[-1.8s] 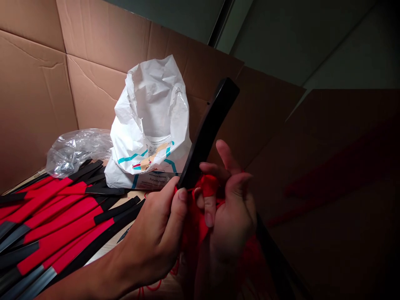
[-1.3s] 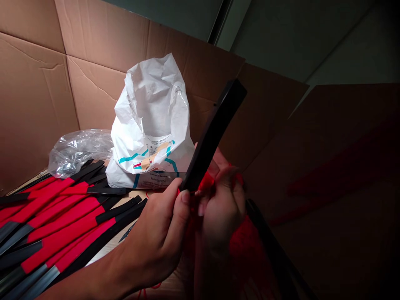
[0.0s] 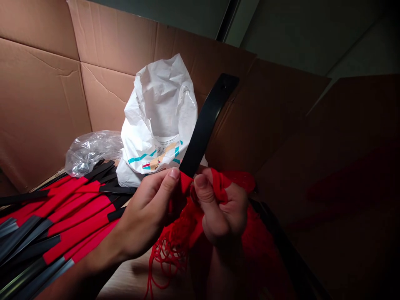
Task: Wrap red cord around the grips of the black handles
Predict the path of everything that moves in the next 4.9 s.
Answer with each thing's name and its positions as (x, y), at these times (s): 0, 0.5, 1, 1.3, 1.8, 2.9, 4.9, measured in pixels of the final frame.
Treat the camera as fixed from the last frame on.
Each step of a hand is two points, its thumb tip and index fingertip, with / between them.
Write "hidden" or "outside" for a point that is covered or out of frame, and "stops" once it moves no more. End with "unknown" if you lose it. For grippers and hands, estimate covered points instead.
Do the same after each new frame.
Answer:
black curved handle: (184, 178) (186, 186) (191, 180) (191, 180) (190, 177) (184, 181) (184, 174)
red cord: (176, 238) (179, 242) (192, 240) (189, 243) hidden (194, 235) (192, 230)
red fabric strip: (218, 186) (217, 190) (221, 187) (222, 185) hidden (229, 170) (252, 192)
left hand: (186, 169)/(175, 198) (182, 184)/(169, 209) (191, 182)/(189, 206) (190, 171)/(187, 210) (187, 169)/(191, 204) (207, 185)/(199, 204) (189, 165)/(179, 194)
right hand: (195, 172)/(189, 196) (192, 183)/(178, 176) (197, 177)/(185, 169) (197, 179)/(189, 193) unknown

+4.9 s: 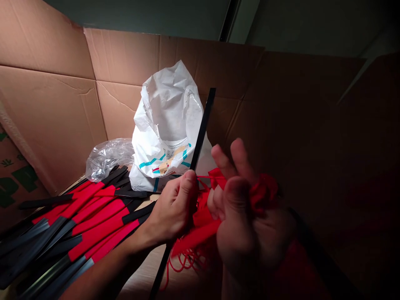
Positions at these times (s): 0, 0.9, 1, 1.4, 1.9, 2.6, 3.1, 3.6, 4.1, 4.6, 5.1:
black curved handle: (189, 177) (173, 170) (175, 171) (179, 182) (186, 189) (194, 183) (192, 185) (196, 187) (197, 185) (197, 187) (200, 193)
red cord: (197, 233) (180, 236) (182, 234) (195, 230) (198, 238) (201, 238) (201, 248) (198, 252) (204, 250) (204, 248) (211, 256)
red fabric strip: (259, 193) (244, 182) (246, 183) (250, 189) (249, 188) (246, 184) (232, 176) (228, 177) (239, 184) stops
left hand: (193, 167)/(187, 197) (172, 159)/(180, 188) (172, 161)/(183, 190) (183, 177)/(181, 212) (196, 188)/(193, 195) (197, 182)/(201, 200) (181, 173)/(195, 213) (197, 177)/(208, 203) (194, 187)/(198, 214) (185, 173)/(195, 222) (190, 175)/(181, 235)
right hand: (229, 175)/(233, 139) (211, 166)/(222, 204) (217, 168)/(222, 204) (221, 177)/(228, 209) (219, 175)/(224, 210) (221, 174)/(225, 208) (206, 170)/(205, 195) (208, 173)/(202, 184) (211, 173)/(206, 190) (209, 173)/(199, 178) (215, 175)/(195, 183)

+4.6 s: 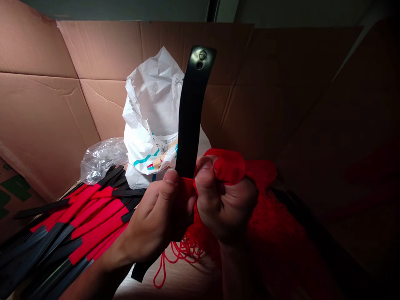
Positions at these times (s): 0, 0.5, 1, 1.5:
red cord: (193, 242) (197, 250) (191, 246) (196, 247)
red fabric strip: (227, 167) (224, 170) (228, 173) (214, 164)
left hand: (170, 165)/(185, 215) (175, 167)/(170, 230) (192, 180)/(194, 216) (173, 170)/(166, 213)
right hand: (197, 163)/(186, 170) (200, 164)/(180, 175) (195, 169)/(187, 176) (188, 170)/(190, 191)

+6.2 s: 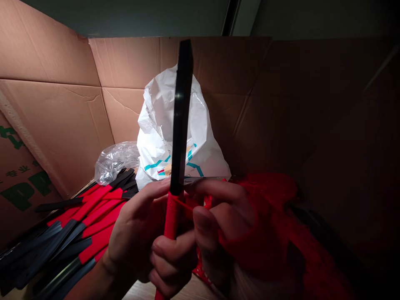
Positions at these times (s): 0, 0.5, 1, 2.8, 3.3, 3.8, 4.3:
black curved handle: (175, 197) (173, 193) (169, 193) (192, 176) (193, 181) (193, 182) (163, 170)
red cord: hidden hidden (181, 256) (192, 241) (194, 243) (194, 247) hidden
red fabric strip: hidden hidden (223, 193) (232, 184) (227, 187) (232, 183) hidden
left hand: (175, 180)/(177, 230) (165, 184)/(181, 210) (169, 172)/(167, 198) (193, 179)/(190, 203) (195, 177)/(189, 205) (187, 179)/(180, 208) (159, 160)/(176, 200)

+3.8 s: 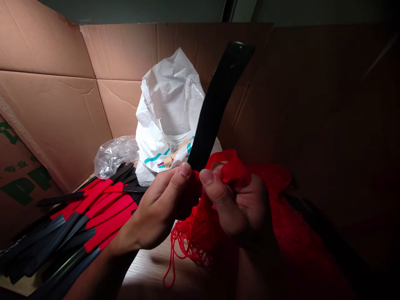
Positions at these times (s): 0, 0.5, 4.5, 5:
black curved handle: (194, 171) (165, 158) (198, 171) (197, 171)
red cord: (196, 229) hidden (206, 235) (204, 232)
red fabric strip: (233, 169) hidden (225, 165) (237, 168)
left hand: (188, 167)/(182, 196) (161, 149)/(178, 187) (194, 158)/(202, 182) (195, 164)/(192, 199)

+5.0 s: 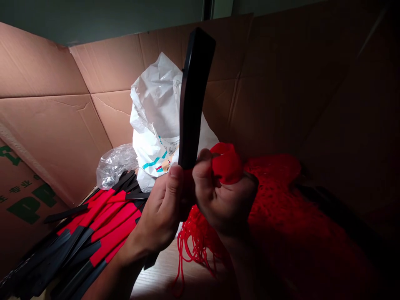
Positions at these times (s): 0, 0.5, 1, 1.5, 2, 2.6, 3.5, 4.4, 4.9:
black curved handle: (186, 171) (187, 173) (181, 176) (185, 174) (194, 174) (189, 173) (190, 186) (190, 180) (195, 182)
red cord: (196, 235) (205, 241) (205, 243) (201, 244) (203, 241) (206, 237) (217, 259) (206, 236) (214, 241)
red fabric strip: (226, 163) (218, 157) (218, 162) (210, 165) (221, 166) (233, 167) (237, 169) (228, 160) (233, 162)
left hand: (180, 164)/(184, 200) (174, 162)/(190, 215) (167, 166)/(184, 217) (184, 167)/(191, 209) (196, 191)/(197, 192) (189, 179)/(190, 212) (175, 173)/(180, 237) (184, 179)/(184, 221) (183, 178)/(190, 223)
right hand: (198, 156)/(202, 182) (197, 158)/(203, 189) (194, 156)/(205, 190) (181, 166)/(195, 191) unknown

